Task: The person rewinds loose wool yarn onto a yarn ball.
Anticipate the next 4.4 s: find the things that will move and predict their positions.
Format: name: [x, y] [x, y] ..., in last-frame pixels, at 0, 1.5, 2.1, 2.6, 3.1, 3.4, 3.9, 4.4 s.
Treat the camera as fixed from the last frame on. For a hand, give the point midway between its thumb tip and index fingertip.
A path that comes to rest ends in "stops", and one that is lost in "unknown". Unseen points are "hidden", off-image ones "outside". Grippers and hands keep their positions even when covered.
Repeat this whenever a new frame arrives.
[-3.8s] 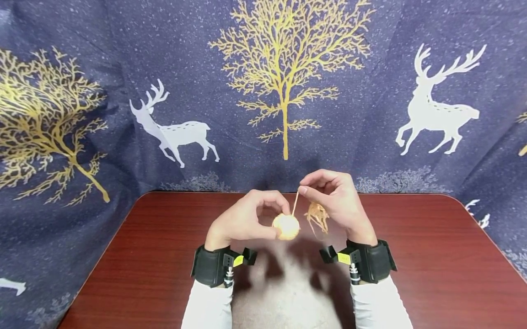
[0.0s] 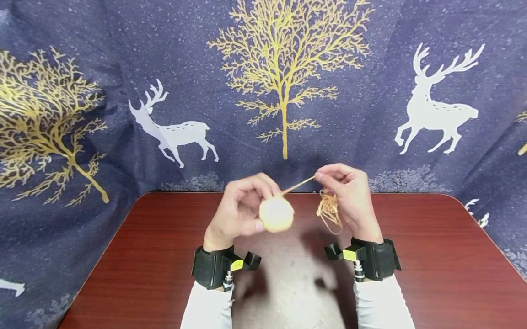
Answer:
peach yarn ball: [277, 214] [294, 234] [271, 214] [246, 166] [260, 178] [270, 196] [278, 222] [293, 237]
tangle of loose peach yarn: [329, 207] [340, 209] [331, 206] [316, 225] [314, 223] [329, 209] [347, 194] [348, 191]
left hand: [268, 214] [292, 233] [263, 213] [238, 169] [259, 180] [270, 198] [280, 226] [288, 237]
right hand: [316, 175] [342, 171] [318, 175] [289, 205] [295, 196] [320, 179] [357, 163] [351, 158]

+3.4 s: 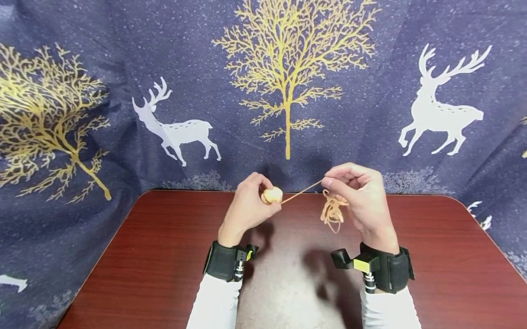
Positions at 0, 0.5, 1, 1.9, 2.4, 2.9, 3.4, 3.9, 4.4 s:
peach yarn ball: [273, 196] [281, 222] [296, 237] [253, 166] [271, 191] [289, 228] [295, 227] [259, 167] [269, 181]
tangle of loose peach yarn: [333, 209] [351, 195] [351, 192] [318, 242] [339, 204] [354, 192] [341, 197] [322, 233] [326, 230]
left hand: [272, 198] [282, 226] [291, 237] [250, 169] [270, 194] [289, 230] [288, 227] [251, 171] [268, 183]
right hand: [324, 180] [362, 164] [355, 159] [292, 227] [330, 178] [368, 159] [335, 166] [298, 212] [301, 208]

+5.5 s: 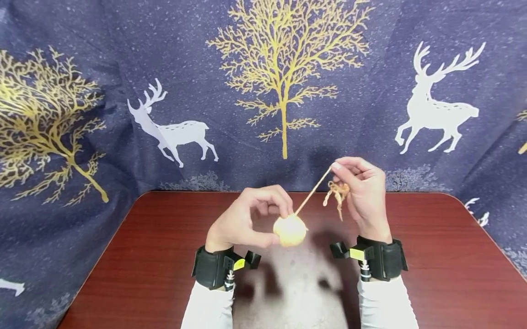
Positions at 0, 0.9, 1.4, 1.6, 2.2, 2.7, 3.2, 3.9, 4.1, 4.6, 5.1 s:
peach yarn ball: [290, 230] [256, 170] [275, 193] [271, 193] [290, 231] [263, 173] [276, 189] [289, 222] [295, 234] [270, 178] [265, 168]
tangle of loose peach yarn: [338, 193] [310, 228] [326, 208] [330, 203] [327, 195] [313, 227] [316, 220] [336, 200] [329, 197] [304, 199] [306, 195]
left hand: [282, 230] [253, 172] [274, 196] [270, 197] [283, 231] [255, 177] [276, 193] [287, 224] [290, 233] [260, 181] [259, 171]
right hand: [334, 164] [289, 204] [319, 179] [331, 171] [321, 167] [290, 205] [298, 195] [326, 170] [316, 171] [286, 202] [288, 197]

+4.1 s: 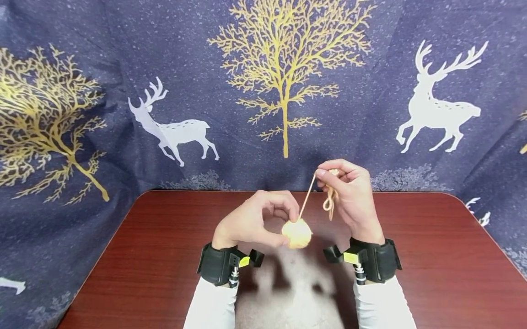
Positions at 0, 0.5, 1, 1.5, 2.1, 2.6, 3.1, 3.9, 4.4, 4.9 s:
peach yarn ball: [296, 233] [272, 177] [266, 167] [273, 168] [278, 174] [286, 202] [304, 230] [299, 202] [270, 165] [273, 175]
tangle of loose peach yarn: [330, 196] [306, 198] [307, 194] [309, 192] [310, 191] [330, 196] [338, 190] [320, 194] [303, 197] [308, 196]
left hand: [291, 232] [262, 180] [260, 170] [269, 166] [276, 171] [289, 203] [304, 231] [294, 200] [264, 164] [272, 173]
right hand: [317, 170] [288, 201] [289, 196] [292, 193] [293, 191] [317, 173] [334, 162] [310, 171] [288, 201] [293, 199]

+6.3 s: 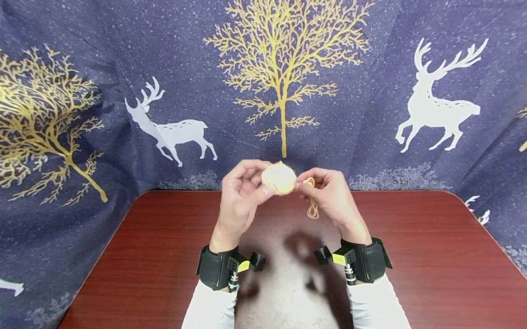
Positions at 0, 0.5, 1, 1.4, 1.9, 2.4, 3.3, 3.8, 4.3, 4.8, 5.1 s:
peach yarn ball: [279, 179] [264, 166] [280, 193] [290, 216] [295, 211] [268, 169] [280, 194] [293, 217] [283, 196] [265, 168] [272, 176]
tangle of loose peach yarn: [311, 196] [302, 198] [315, 185] [324, 179] [320, 177] [303, 192] [320, 181] [328, 189] [313, 183] [298, 197] [302, 193]
left hand: [270, 179] [258, 164] [280, 189] [292, 218] [291, 211] [260, 168] [280, 195] [293, 220] [275, 193] [259, 166] [267, 174]
right hand: [295, 185] [287, 204] [299, 186] [310, 172] [306, 172] [289, 197] [306, 179] [316, 167] [299, 180] [283, 203] [287, 197]

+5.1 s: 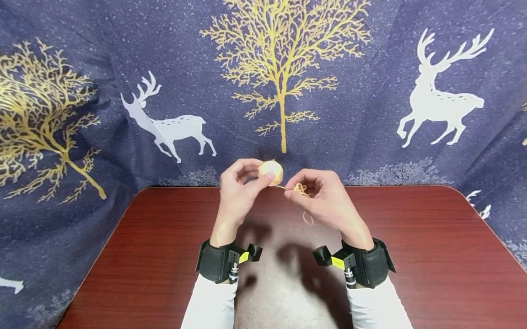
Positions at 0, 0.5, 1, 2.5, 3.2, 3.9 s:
peach yarn ball: [271, 173] [280, 196] [293, 210] [279, 190] [293, 207] [268, 163]
tangle of loose peach yarn: [301, 190] [319, 184] [324, 187] [315, 205] [312, 198] [299, 192]
left hand: [266, 170] [280, 196] [291, 213] [279, 192] [287, 208] [260, 164]
right hand: [286, 194] [305, 173] [310, 165] [297, 180] [297, 174] [283, 192]

